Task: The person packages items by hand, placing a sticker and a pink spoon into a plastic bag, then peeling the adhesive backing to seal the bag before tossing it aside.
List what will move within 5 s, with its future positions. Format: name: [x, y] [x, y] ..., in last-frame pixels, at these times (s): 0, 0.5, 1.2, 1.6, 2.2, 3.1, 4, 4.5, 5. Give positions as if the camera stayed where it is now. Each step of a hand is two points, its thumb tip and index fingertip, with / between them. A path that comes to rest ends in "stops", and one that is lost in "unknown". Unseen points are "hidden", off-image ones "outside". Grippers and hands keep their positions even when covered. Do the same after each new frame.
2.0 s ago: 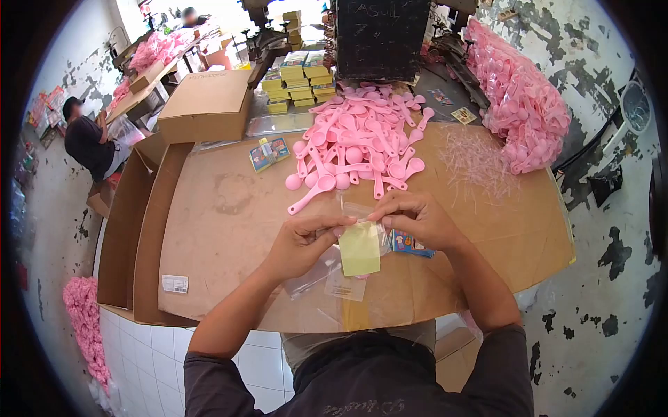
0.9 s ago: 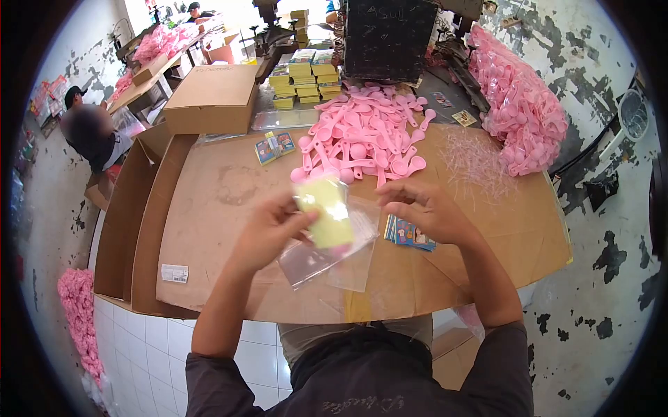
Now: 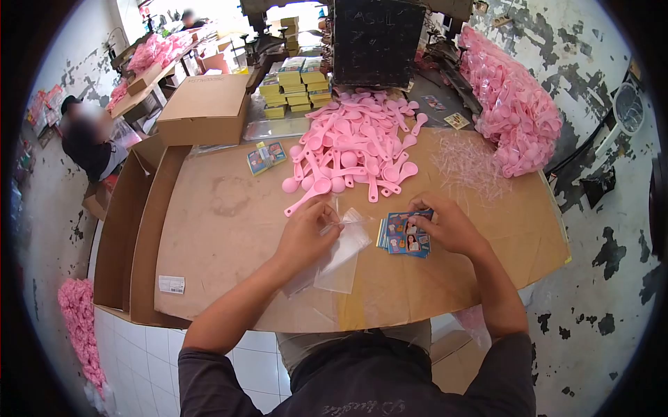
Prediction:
clear plastic bag: [338, 255] [316, 244] [329, 247] [337, 252] [336, 241] [332, 240] [330, 237] [342, 252] [341, 255]
blue picture sticker with yellow back: [409, 225] [384, 205] [375, 219] [373, 219] [356, 224] [342, 240] [338, 236] [349, 255] [349, 257]
pink plastic spoon: [402, 175] [402, 175] [402, 175] [402, 175] [402, 175] [400, 175] [392, 194] [372, 207] [355, 248]
left hand: [340, 225]/[331, 219] [334, 215]/[330, 204] [348, 231]/[346, 198] [349, 237]/[349, 199] [348, 231]/[344, 196] [344, 223]/[347, 209] [341, 218]/[345, 207] [354, 238]/[360, 228] [354, 233]/[364, 228]
right hand: [415, 223]/[413, 209] [388, 201]/[384, 188] [385, 211]/[376, 201] [383, 211]/[375, 197] [371, 217]/[367, 202] [393, 190]/[386, 187] [394, 205]/[390, 170] [376, 200]/[382, 167] [378, 224]/[374, 219]

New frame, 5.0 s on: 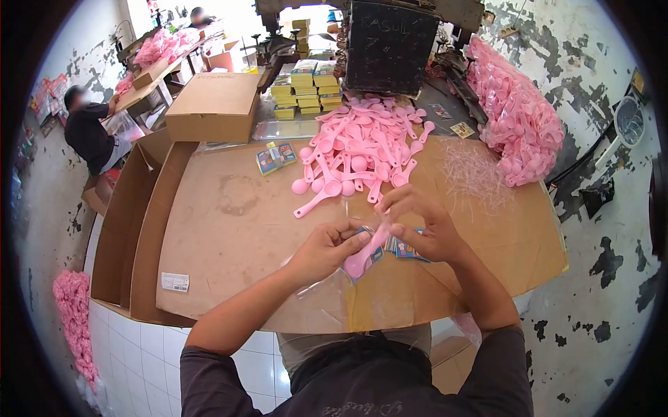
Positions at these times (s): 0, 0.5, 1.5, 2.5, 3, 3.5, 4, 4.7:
clear plastic bag: [362, 255] [373, 241] [362, 267] [373, 243] [373, 247] [375, 245] [370, 238] [136, 214]
blue picture sticker with yellow back: [361, 259] [361, 263] [362, 272] [373, 244] [373, 250] [375, 246] [370, 238] [139, 218]
pink plastic spoon: [367, 250] [376, 247] [352, 284] [375, 256] [376, 259] [377, 259] [374, 255] [131, 205]
left hand: [368, 235]/[376, 231] [359, 231]/[365, 199] [364, 251]/[369, 211] [360, 225]/[365, 203] [357, 228]/[367, 219] [355, 226]/[366, 216] [353, 224]/[361, 210] [208, 207]/[225, 190]
right hand: [393, 227]/[389, 222] [396, 231]/[391, 224] [379, 217]/[377, 203] [380, 227]/[374, 212] [391, 223]/[384, 217] [399, 226]/[389, 220] [387, 239]/[376, 215] [422, 238]/[418, 224]

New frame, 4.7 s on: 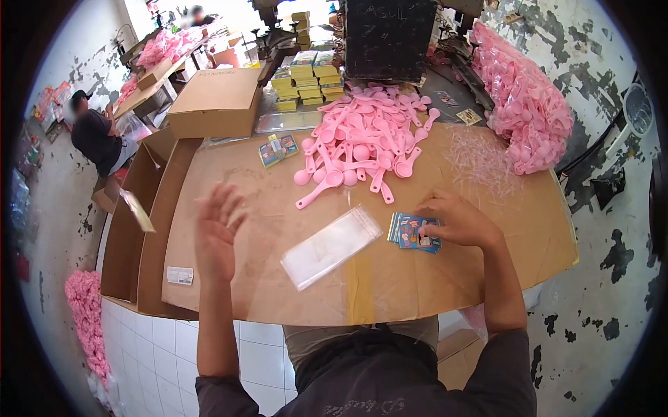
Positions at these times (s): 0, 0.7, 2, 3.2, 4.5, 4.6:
clear plastic bag: [332, 246] [337, 242] [350, 252] [346, 249] [354, 254] [353, 253]
blue picture sticker with yellow back: [420, 232] [397, 218] [366, 221] [346, 247] [353, 256] [353, 255]
pink plastic spoon: hidden hidden hidden [386, 189] [366, 217] [365, 221]
left hand: [206, 201]/[223, 183] [341, 228]/[335, 218] [353, 234]/[358, 209] [353, 232]/[359, 221] [358, 233]/[367, 223] [356, 234]/[365, 223]
right hand: [426, 228]/[422, 213] [409, 217]/[405, 209] [376, 210]/[369, 192] [384, 187]/[389, 151] [382, 198]/[385, 187] [380, 203]/[380, 193]

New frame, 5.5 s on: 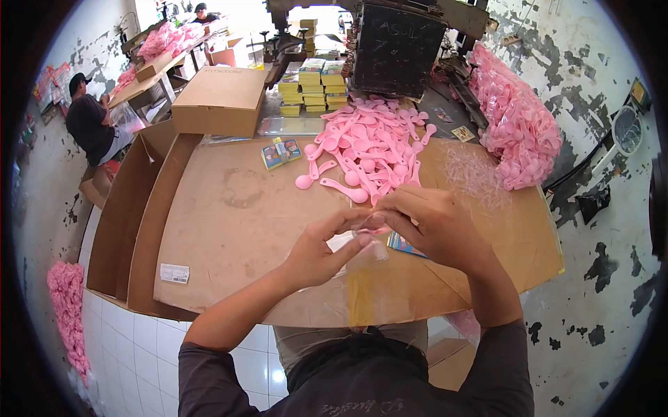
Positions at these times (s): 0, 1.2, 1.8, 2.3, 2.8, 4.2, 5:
clear plastic bag: [367, 235] [364, 254] [368, 246] [366, 241] [370, 244] hidden hidden
blue picture sticker with yellow back: hidden [364, 257] [368, 249] [366, 242] [369, 246] hidden hidden
pink plastic spoon: [371, 231] [365, 271] [371, 261] [368, 256] [372, 260] hidden hidden
blue picture sticker with yellow back: [407, 245] [407, 245] [407, 245] [407, 245] [407, 245] [415, 238] [381, 240]
left hand: [364, 241]/[372, 214] [357, 234]/[364, 210] [355, 220]/[352, 196] [354, 222]/[360, 216] [350, 224]/[360, 219] [337, 228]/[331, 210] [341, 229]/[340, 224]
right hand: [384, 219]/[386, 210] [448, 175]/[445, 178] [393, 238]/[383, 216] [381, 222]/[374, 215] [392, 226]/[384, 221] [419, 240]/[419, 224] [381, 238]/[376, 233]

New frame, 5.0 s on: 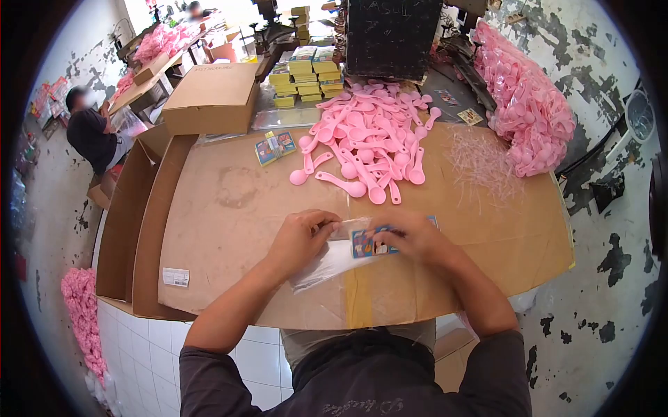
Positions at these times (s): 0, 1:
blue picture sticker with yellow back: [375, 242] [378, 221]
left hand: [335, 228]/[335, 222] [342, 226]/[341, 205]
right hand: [378, 237]/[373, 232] [393, 216]/[386, 192]

